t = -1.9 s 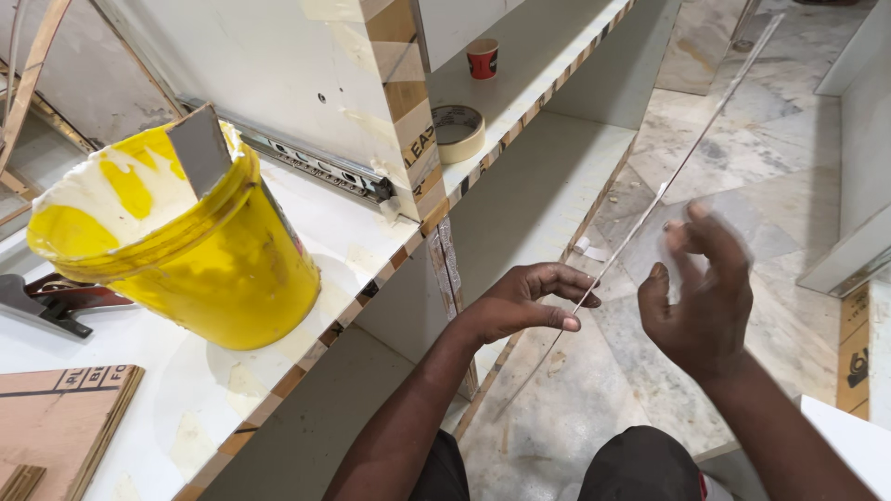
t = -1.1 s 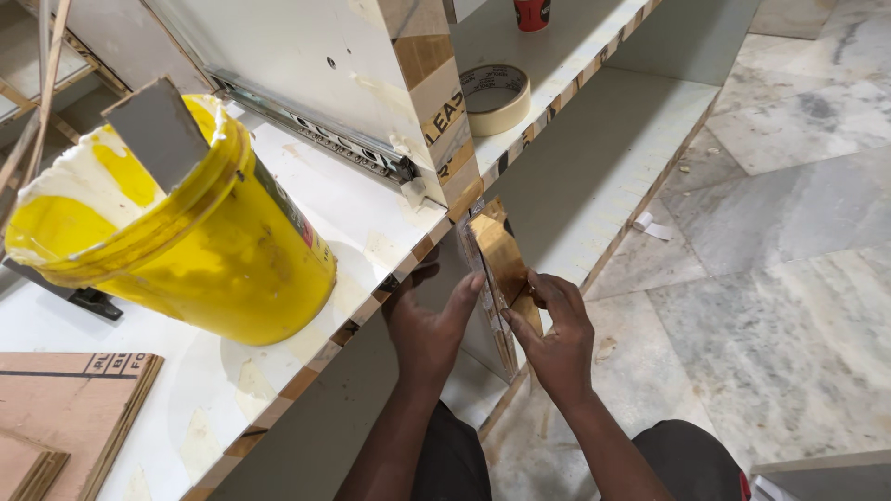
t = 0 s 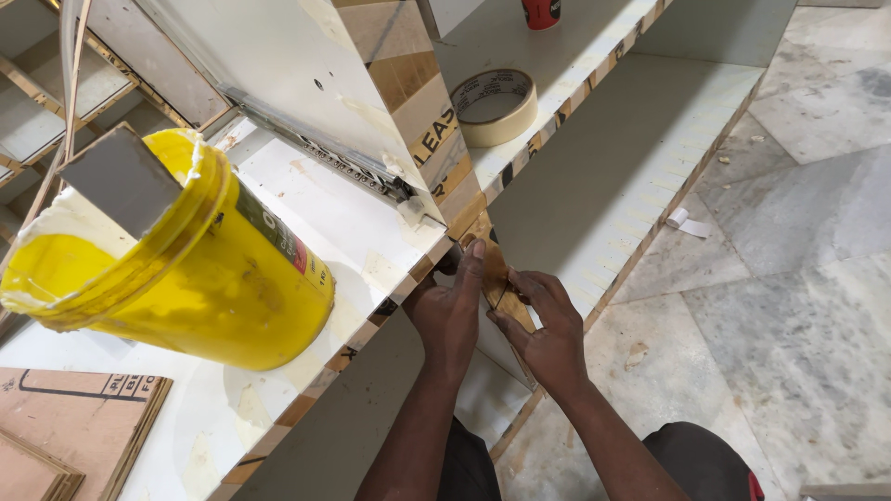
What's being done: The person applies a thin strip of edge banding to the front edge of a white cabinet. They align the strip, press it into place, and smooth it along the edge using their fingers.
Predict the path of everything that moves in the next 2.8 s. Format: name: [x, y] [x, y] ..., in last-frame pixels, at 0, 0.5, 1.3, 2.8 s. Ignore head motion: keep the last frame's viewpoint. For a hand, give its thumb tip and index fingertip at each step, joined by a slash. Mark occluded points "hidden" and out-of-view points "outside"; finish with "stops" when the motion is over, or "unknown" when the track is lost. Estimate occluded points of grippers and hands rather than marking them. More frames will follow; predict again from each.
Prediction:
left hand: [477, 249]/[470, 242] [477, 247]/[473, 242] [477, 235]/[470, 239] [480, 281]/[398, 263]
right hand: [491, 319]/[509, 269] [493, 312]/[508, 267] [490, 312]/[506, 266] [575, 396]/[578, 391]

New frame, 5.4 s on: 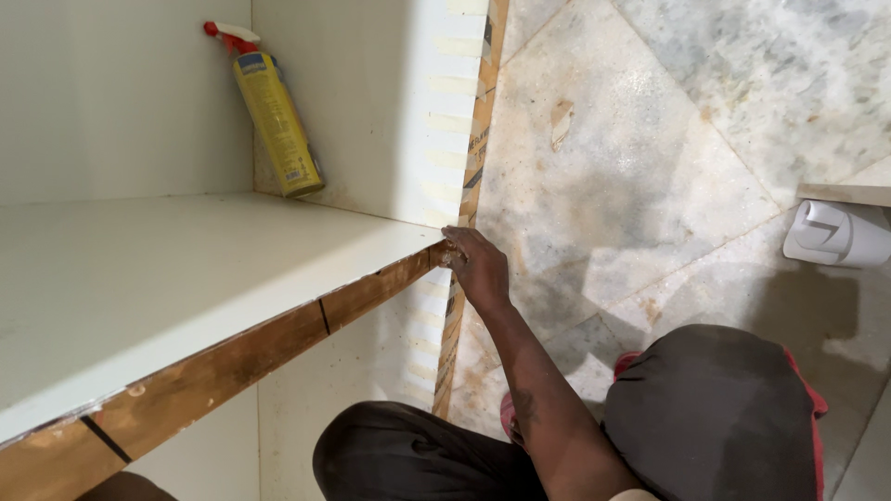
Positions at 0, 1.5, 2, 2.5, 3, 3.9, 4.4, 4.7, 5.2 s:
gold edge banding strip: [285, 337] [241, 315] [239, 289] [239, 291] [198, 285] [232, 218] outside outside outside
right hand: [451, 258]/[446, 229] [447, 262]/[441, 231] [455, 263]/[469, 223] [450, 259]/[457, 227] [431, 250]/[457, 235] [401, 249]/[426, 227] [90, 343]/[114, 222] outside outside

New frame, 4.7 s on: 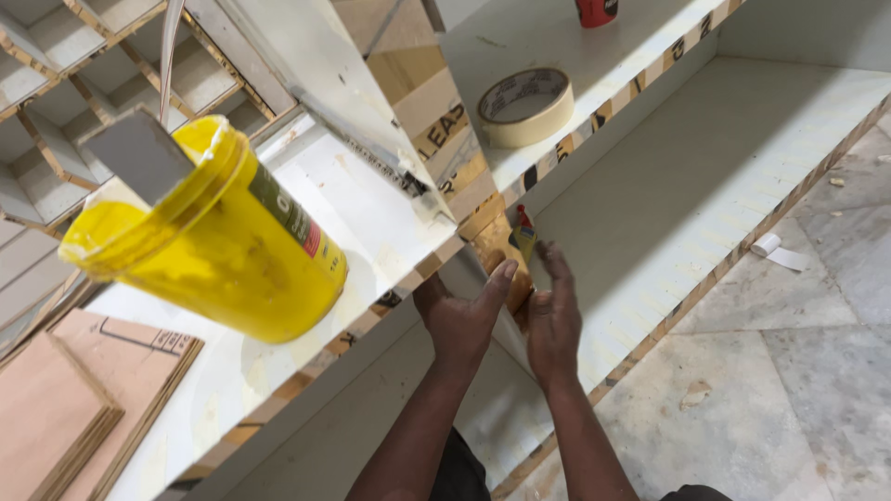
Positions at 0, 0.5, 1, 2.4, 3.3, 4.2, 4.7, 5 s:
gold edge banding strip: [511, 267] [511, 277] [496, 277] [497, 279] [492, 302] [508, 328] [513, 331] [510, 320]
left hand: [509, 265]/[459, 244] [501, 281]/[491, 271] [484, 275]/[479, 270] [487, 275]/[477, 266] [476, 260]/[462, 243] [488, 283]/[459, 258] stops
right hand: [544, 291]/[551, 249] [537, 291]/[524, 251] [517, 263]/[498, 239] [510, 235]/[513, 197] [503, 244]/[494, 225] [516, 226]/[501, 222] [483, 248]/[517, 192] [482, 259]/[530, 194]

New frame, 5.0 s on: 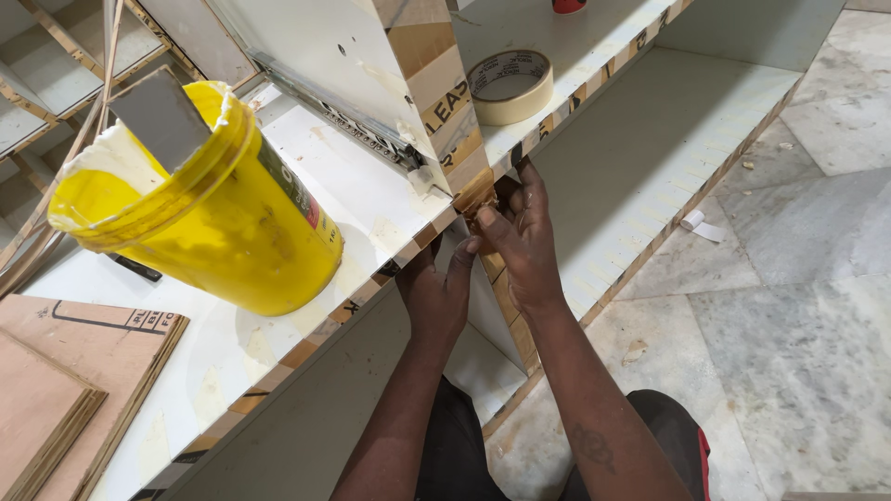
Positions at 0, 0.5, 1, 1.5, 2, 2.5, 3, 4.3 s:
gold edge banding strip: [497, 276] [497, 279] [503, 273] [497, 281] [485, 265] [476, 246] [482, 263] [516, 292]
left hand: [473, 239]/[443, 219] [477, 244]/[446, 226] [482, 243]/[446, 222] [480, 246]/[449, 223] [484, 249]/[470, 227] [478, 250]/[501, 222] [486, 252]/[497, 230] [506, 273]/[458, 247]
right hand: [478, 212]/[516, 156] [483, 213]/[519, 157] [523, 244]/[519, 197] [536, 230]/[506, 198] [449, 275]/[492, 198] [424, 271]/[486, 197] [431, 275]/[476, 204] [587, 308]/[590, 292]

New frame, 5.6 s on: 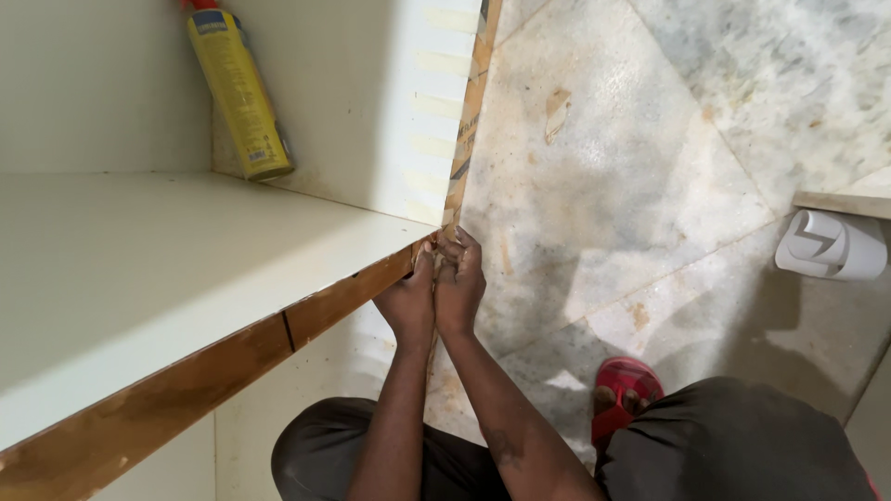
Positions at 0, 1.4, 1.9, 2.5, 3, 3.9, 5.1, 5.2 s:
gold edge banding strip: [271, 341] [206, 380] [175, 401] [108, 410] [146, 350] outside outside outside
left hand: [428, 248]/[416, 243] [428, 265]/[413, 264] [380, 282]/[382, 264] [419, 278]/[410, 258] [301, 369]/[144, 337] [55, 409]/outside [60, 431]/outside [68, 429]/outside
right hand: [447, 259]/[457, 231] [439, 263]/[407, 257] [380, 302]/[331, 300] [351, 337]/[309, 289] [256, 397]/[195, 293] unknown

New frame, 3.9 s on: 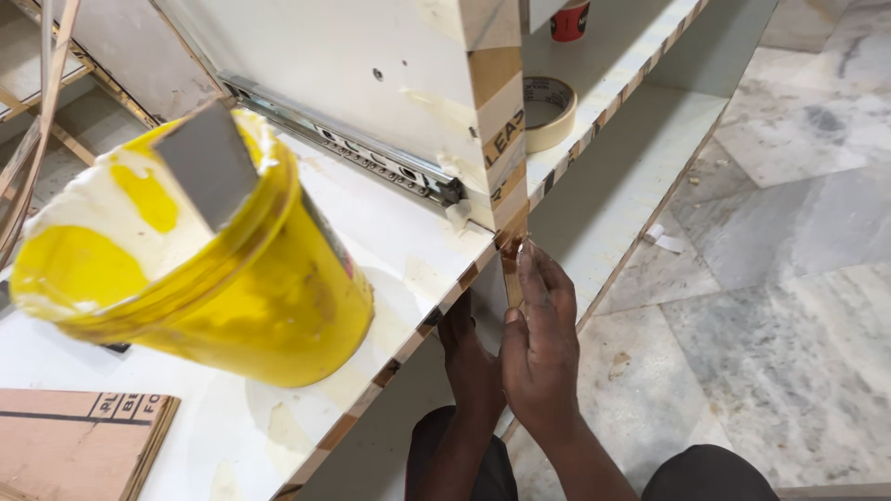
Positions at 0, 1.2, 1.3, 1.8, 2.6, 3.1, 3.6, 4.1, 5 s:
gold edge banding strip: [512, 289] [514, 300] [513, 298] [514, 309] [514, 311] [513, 311] [522, 304] [515, 310] [514, 309]
right hand: [519, 316]/[526, 252] [526, 296]/[512, 245] [525, 302]/[507, 249] [538, 282]/[534, 226] [533, 297]/[508, 259] [523, 299]/[507, 257] [538, 289]/[566, 226] [531, 286]/[536, 225] [530, 311]/[595, 249]

